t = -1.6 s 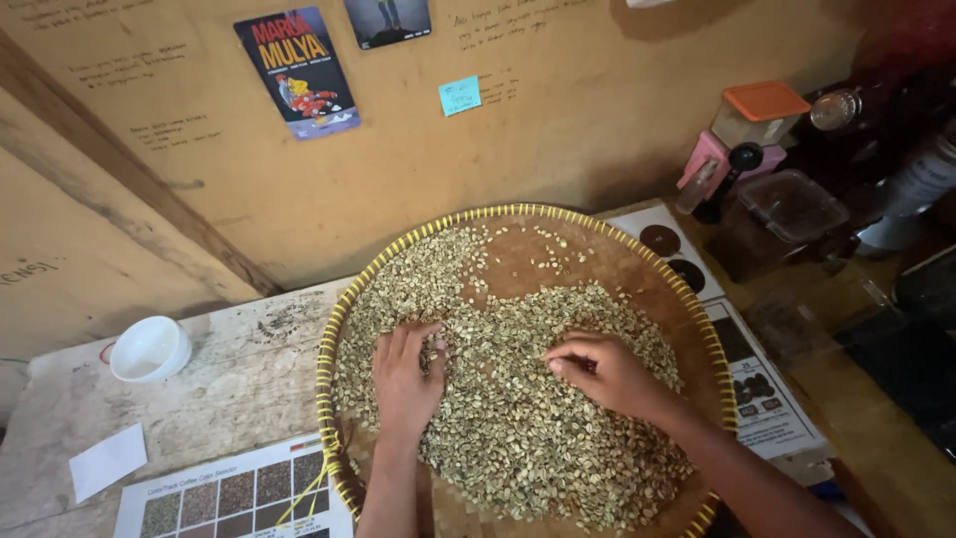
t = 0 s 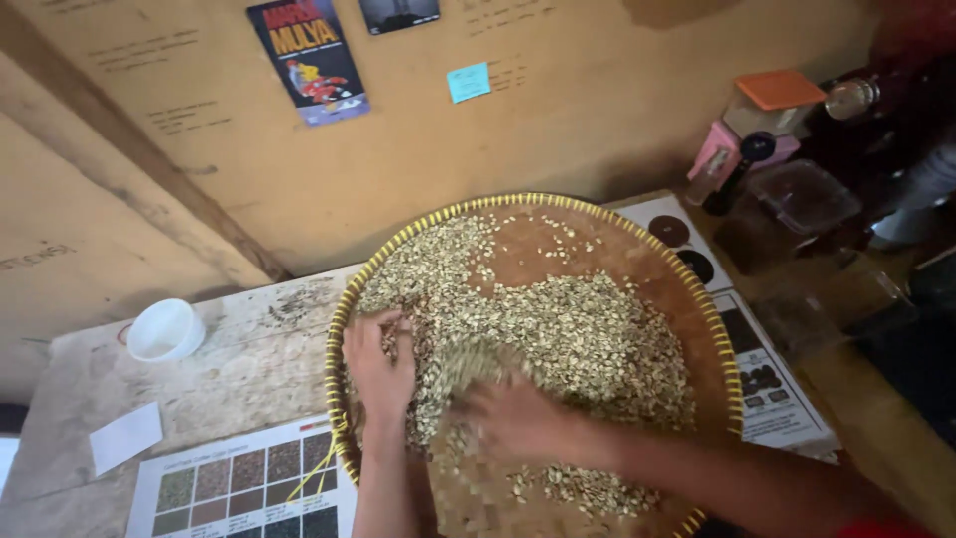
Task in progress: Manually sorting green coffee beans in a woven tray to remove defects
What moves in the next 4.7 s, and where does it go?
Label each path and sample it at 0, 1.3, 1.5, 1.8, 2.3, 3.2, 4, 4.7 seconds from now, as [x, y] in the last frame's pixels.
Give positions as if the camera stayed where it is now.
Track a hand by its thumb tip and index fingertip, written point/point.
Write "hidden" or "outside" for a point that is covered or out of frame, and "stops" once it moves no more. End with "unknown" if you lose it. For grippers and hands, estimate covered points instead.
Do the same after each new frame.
pile of green coffee beans: [523, 359] [518, 346] [521, 332] stops
left hand: [403, 324]/[400, 316] [352, 337]/[363, 322] [362, 335]/[372, 321] [368, 333]/[378, 320] [372, 328]/[382, 319] [371, 327]/[383, 318] [373, 327]/[385, 314] [377, 323]/[389, 309]
right hand: [472, 460]/[444, 419] [534, 343]/[536, 322] [506, 506]/[465, 458] [525, 415]/[501, 393] [470, 395]/[474, 395] [467, 390]/[471, 392] [470, 397]/[472, 392] [540, 318]/[533, 317]

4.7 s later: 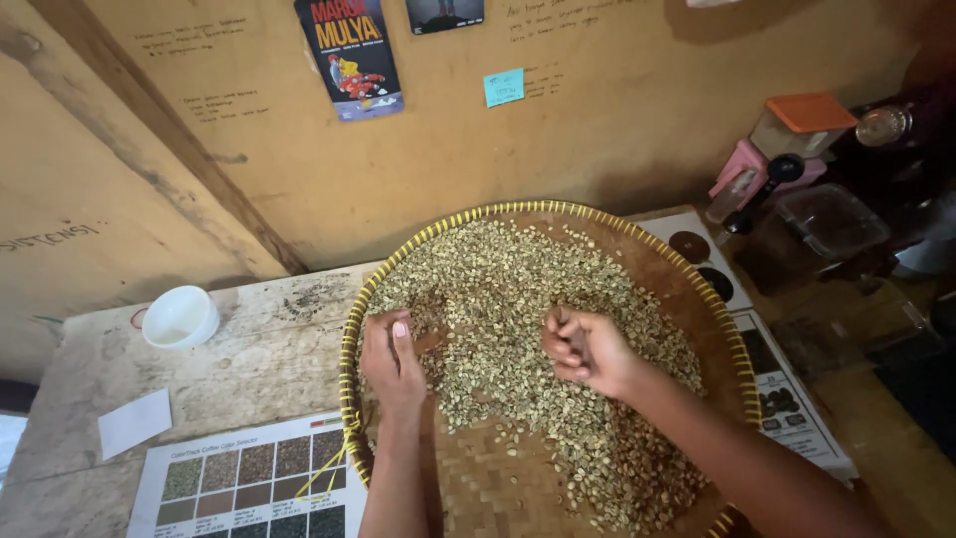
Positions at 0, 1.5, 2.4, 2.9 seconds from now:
left hand: [396, 324]/[408, 310] [447, 320]/[437, 307] [462, 328]/[454, 306] [460, 325]/[454, 304]
right hand: [559, 328]/[551, 326] [539, 384]/[529, 384] [512, 405]/[508, 418] [524, 376]/[522, 387]

